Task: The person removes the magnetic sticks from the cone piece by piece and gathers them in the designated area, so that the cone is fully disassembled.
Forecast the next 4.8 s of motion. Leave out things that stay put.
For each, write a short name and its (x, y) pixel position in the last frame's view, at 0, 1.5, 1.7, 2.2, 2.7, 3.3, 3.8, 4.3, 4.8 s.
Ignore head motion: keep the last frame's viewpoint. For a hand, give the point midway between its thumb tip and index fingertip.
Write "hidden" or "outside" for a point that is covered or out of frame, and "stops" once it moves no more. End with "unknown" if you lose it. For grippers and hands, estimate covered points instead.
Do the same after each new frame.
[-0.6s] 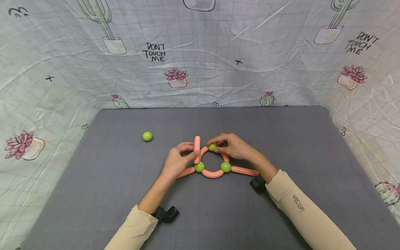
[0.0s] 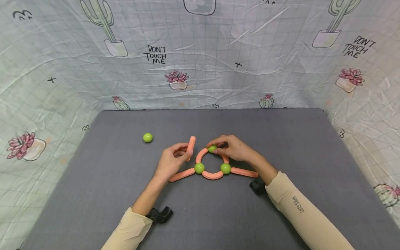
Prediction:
straight orange magnetic stick: (190, 148) (166, 150) (161, 149) (155, 149) (151, 149) (145, 149) stops
left hand: (191, 149) (164, 150) (159, 149) (151, 150) (146, 148) (141, 147) (142, 147) (142, 147) (142, 143)

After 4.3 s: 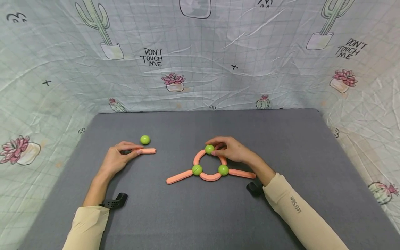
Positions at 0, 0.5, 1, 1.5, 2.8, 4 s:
left hand: (140, 149) (140, 145) (160, 153) (175, 166) (187, 175) (187, 176)
right hand: (208, 149) (210, 146) (208, 151) (204, 158) (194, 169) (194, 173)

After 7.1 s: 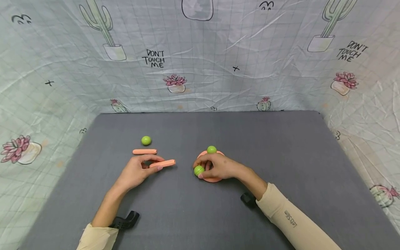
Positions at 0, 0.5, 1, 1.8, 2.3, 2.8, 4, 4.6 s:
straight orange magnetic stick: (162, 164) (152, 163) (146, 162) stops
left hand: (161, 166) (152, 161) (145, 162) (141, 163) (141, 161) (140, 160) (176, 164) (194, 167)
right hand: (196, 174) (196, 174) (196, 174) (196, 174) (196, 173) (196, 174) (207, 162) (218, 161)

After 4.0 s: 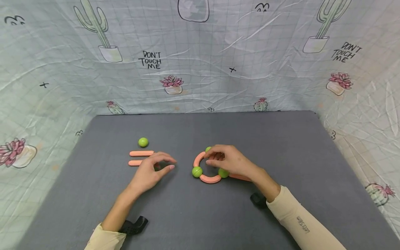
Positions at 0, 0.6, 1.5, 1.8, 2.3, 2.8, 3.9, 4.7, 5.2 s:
straight orange magnetic stick: (241, 178) (241, 178) (241, 178) (241, 178) (241, 176) (242, 177) (242, 175) (244, 172) (248, 169)
left hand: (173, 166) (191, 168) (207, 169) (213, 171) (220, 173) (223, 173) stops
right hand: (205, 163) (216, 162) (229, 169) (232, 171) (235, 176) (238, 178) (238, 177) (242, 174) (246, 170)

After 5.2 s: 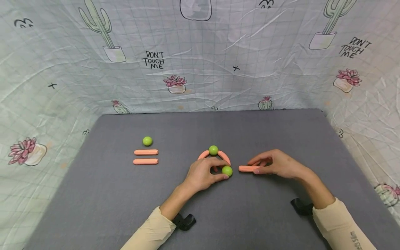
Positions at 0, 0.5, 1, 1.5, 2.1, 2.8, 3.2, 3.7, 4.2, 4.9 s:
straight orange magnetic stick: (252, 169) (257, 161) (262, 151) (266, 148) (269, 145) stops
green magnetic ball: (227, 171) (227, 171) (227, 171) (227, 172) (227, 171) (227, 171) (227, 171) (226, 171) (225, 173) (218, 171)
curved orange magnetic stick: (203, 155) (203, 155) (203, 155) (203, 155) (203, 155) (203, 155) (203, 155) (203, 155) (204, 153) (206, 147)
left hand: (228, 172) (227, 172) (227, 172) (227, 172) (227, 172) (227, 172) (227, 172) (225, 173) (226, 176) (219, 173)
right hand: (250, 169) (258, 162) (263, 153) (267, 148) (270, 146) (271, 145) (272, 141) (271, 137) (260, 142) (239, 155)

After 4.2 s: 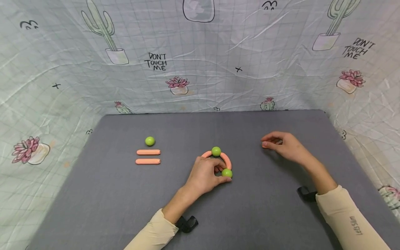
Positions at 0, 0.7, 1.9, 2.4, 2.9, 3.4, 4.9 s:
green magnetic ball: (227, 174) (220, 172) (218, 172) (217, 173) (213, 174) (207, 177) (192, 187)
green magnetic ball: hidden (199, 157) (200, 154) (201, 154) (200, 153) (202, 153) (204, 163)
green magnetic ball: (216, 151) (222, 148) (224, 149) (225, 151) (225, 153) (227, 153) (227, 157)
curved orange magnetic stick: (227, 160) (227, 160) (228, 163) (229, 163) (230, 165) (233, 164) (241, 162)
curved orange magnetic stick: hidden (209, 172) (207, 170) (207, 170) (202, 169) (199, 169) (192, 172)
curved orange magnetic stick: (206, 154) (209, 148) (212, 147) (213, 148) (212, 149) (214, 149) (214, 155)
left hand: (228, 177) (222, 174) (219, 174) (219, 174) (215, 175) (209, 179) (195, 182)
right hand: (262, 143) (242, 157) (225, 169) (224, 171) (225, 173) (228, 173) (238, 164)

